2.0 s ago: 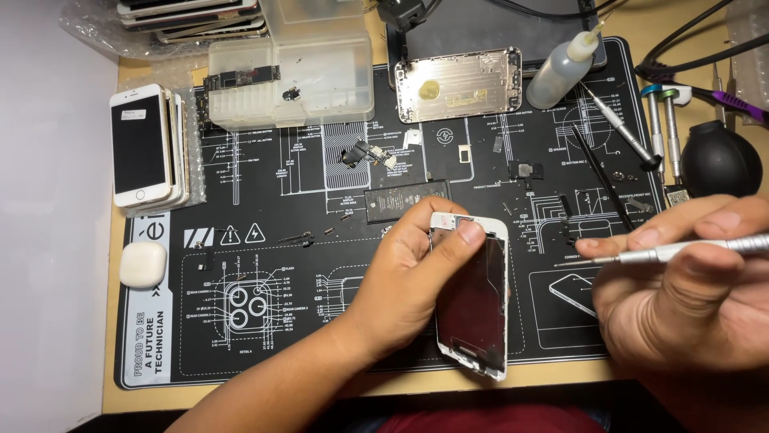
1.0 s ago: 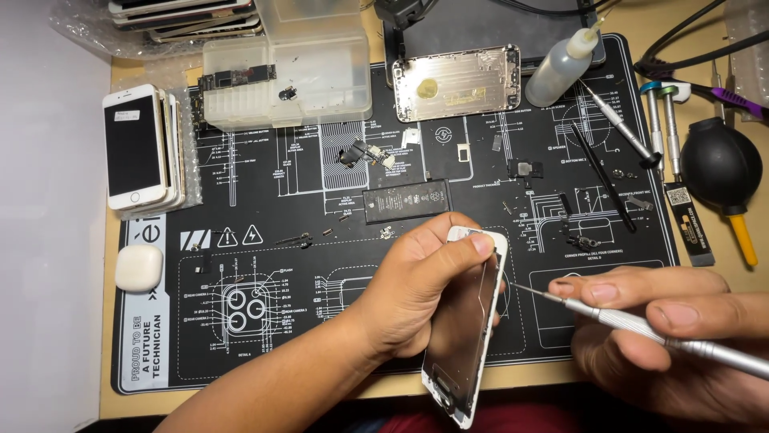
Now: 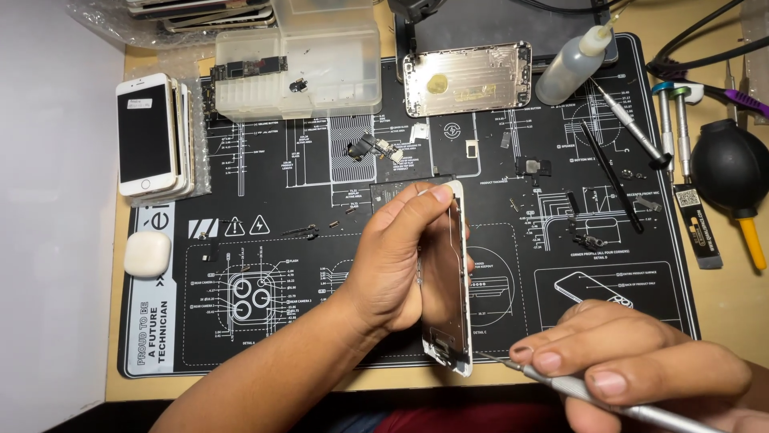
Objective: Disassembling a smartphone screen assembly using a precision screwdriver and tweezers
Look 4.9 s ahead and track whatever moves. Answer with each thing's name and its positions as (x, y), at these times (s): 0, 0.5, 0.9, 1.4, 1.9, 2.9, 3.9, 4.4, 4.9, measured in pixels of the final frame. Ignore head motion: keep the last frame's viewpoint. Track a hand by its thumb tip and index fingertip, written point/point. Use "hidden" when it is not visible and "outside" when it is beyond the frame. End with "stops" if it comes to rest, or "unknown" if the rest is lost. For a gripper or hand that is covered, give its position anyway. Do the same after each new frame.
white-framed phone screen assembly: (446, 279) (445, 279) (446, 278) (444, 272) (442, 268) (438, 264) (432, 256) (432, 251) (400, 221)
silver precision screwdriver with red cap: (619, 407) (607, 404) (607, 399) (605, 382) (603, 364) (596, 360) (589, 348) (620, 353) (633, 202)
left hand: (444, 193)/(448, 204) (446, 193)/(446, 206) (445, 194)/(447, 205) (440, 188)/(437, 202) (434, 184)/(431, 200) (429, 182)/(427, 200) (416, 177)/(413, 189) (409, 172)/(409, 181) (353, 151)/(369, 165)
right hand: (584, 420)/(612, 386) (579, 413)/(599, 379) (578, 411)/(598, 373) (552, 390)/(667, 385) (557, 378)/(642, 348) (535, 370)/(580, 327) (549, 365)/(601, 324) (610, 357)/(551, 326) (622, 211)/(706, 165)

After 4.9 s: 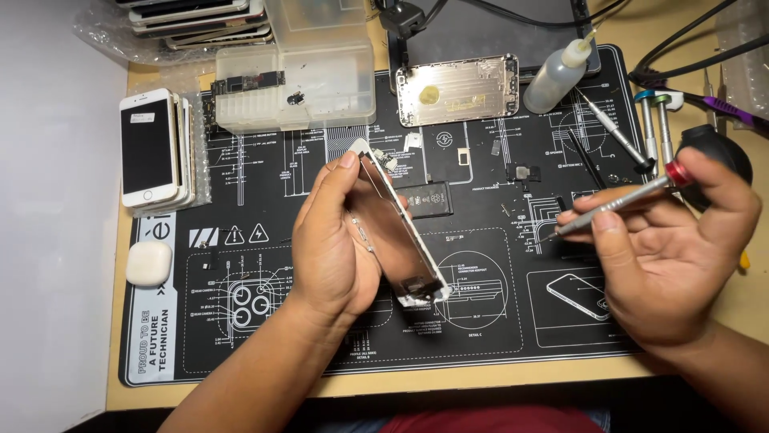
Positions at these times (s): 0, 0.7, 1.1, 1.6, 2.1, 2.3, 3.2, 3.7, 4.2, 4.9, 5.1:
white-framed phone screen assembly: (395, 226) (394, 211) (363, 187) (383, 145) (371, 132) (369, 133) (429, 186) (439, 191) stops
silver precision screwdriver with red cap: (616, 204) (573, 214) (587, 210) (579, 210) (581, 210) (581, 210) (670, 215) (649, 241) (638, 236) stops
left hand: (349, 159)/(364, 172) (339, 160)/(348, 160) (295, 150)/(294, 137) (313, 160)/(316, 115) (309, 162)/(306, 127) (306, 168)/(310, 130) (463, 242)/(437, 190) (480, 253)/(446, 208) stops
right hand: (607, 213)/(682, 168) (564, 225)/(622, 185) (576, 221)/(637, 171) (570, 218)/(627, 165) (571, 217)/(628, 165) (571, 219)/(630, 166) (699, 209)/(653, 217) (634, 245)/(762, 240) (628, 237)/(767, 236) (614, 238)/(766, 230) (615, 243)/(750, 244)

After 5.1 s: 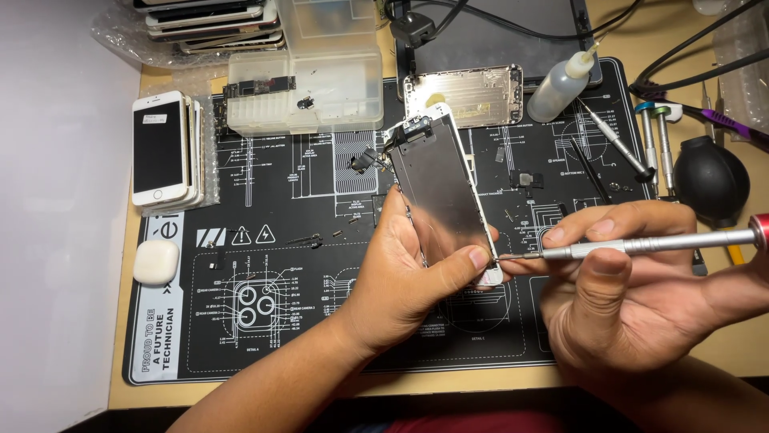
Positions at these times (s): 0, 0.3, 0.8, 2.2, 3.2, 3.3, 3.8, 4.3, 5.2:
white-framed phone screen assembly: (441, 196) (435, 194) (441, 196) (427, 187) (401, 171) (403, 171) (402, 172) (404, 174) (407, 176)
silver precision screwdriver with red cap: (637, 244) (634, 247) (634, 245) (622, 231) (585, 213) (579, 216) (575, 223) (568, 226) (564, 226)
left hand: (482, 256)/(450, 208) (476, 253)/(445, 198) (483, 256)/(445, 208) (474, 245)/(437, 201) (456, 227)/(408, 192) (458, 227)/(409, 191) (459, 231)/(409, 196) (461, 232)/(414, 183) (463, 238)/(415, 190)
right hand: (612, 247)/(740, 248) (614, 247)/(742, 246) (599, 243)/(748, 229) (606, 236)/(739, 210) (569, 220)/(640, 175) (564, 224)/(629, 176) (558, 233)/(624, 186) (548, 235)/(615, 185) (544, 233)/(609, 182)

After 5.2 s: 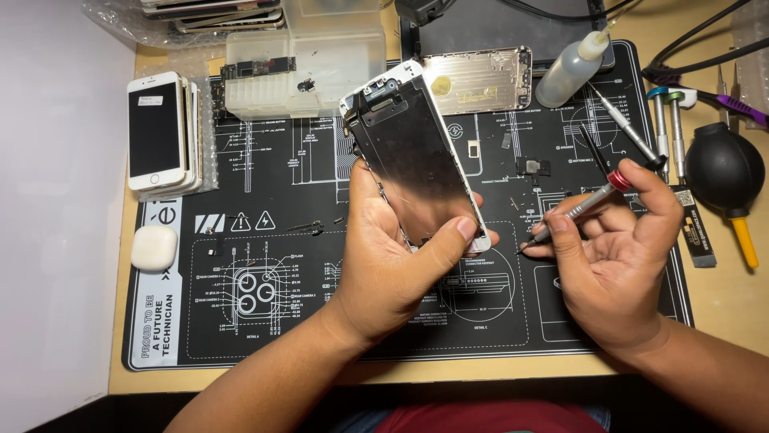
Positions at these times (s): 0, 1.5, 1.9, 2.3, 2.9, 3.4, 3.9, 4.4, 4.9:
white-framed phone screen assembly: (413, 160) (457, 237) (460, 236) (458, 235) (456, 233) (454, 230) stops
silver precision screwdriver with red cap: (573, 214) (651, 195) (640, 203) (636, 204) (637, 212) (635, 208) (629, 206) stops
left hand: (470, 225)/(421, 175) (490, 235)/(486, 228) (492, 237)/(491, 228) (491, 232)/(501, 228) (490, 229)/(482, 223) stops
right hand: (552, 222)/(622, 169) (642, 183)/outside (614, 188)/(750, 171) (602, 194)/(757, 180) (605, 205)/(765, 180) (611, 203)/(767, 184) (586, 202)/(764, 172) (597, 207)/(759, 174) (598, 214)/(760, 180)

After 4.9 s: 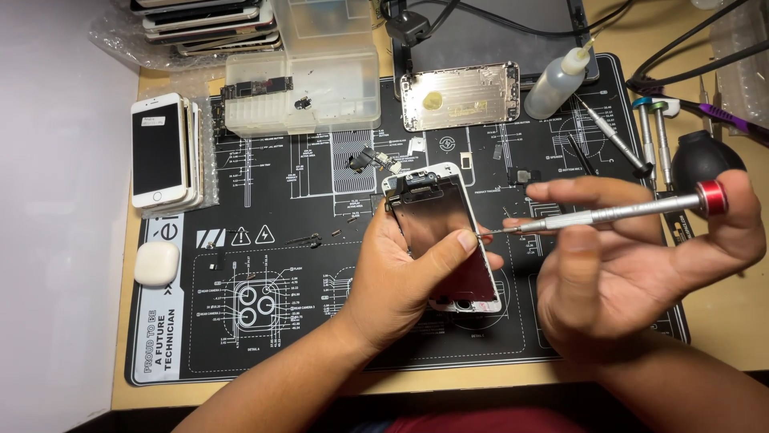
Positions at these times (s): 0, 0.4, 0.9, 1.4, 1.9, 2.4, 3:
white-framed phone screen assembly: (442, 238) (439, 236) (427, 221) (418, 220) stops
silver precision screwdriver with red cap: (603, 215) (601, 220) (657, 197) (565, 212) stops
left hand: (476, 234)/(473, 235) (473, 232)/(471, 226) (455, 219)/(467, 219) (449, 218)/(449, 212) (456, 219)/(449, 215) (456, 222)/(444, 211) (453, 226)/(430, 203)
right hand: (580, 223)/(724, 190) (575, 219)/(722, 193) (620, 203)/(736, 183) (550, 226)/(610, 177) (555, 225)/(622, 177) (548, 226)/(612, 173) (552, 224)/(621, 174)

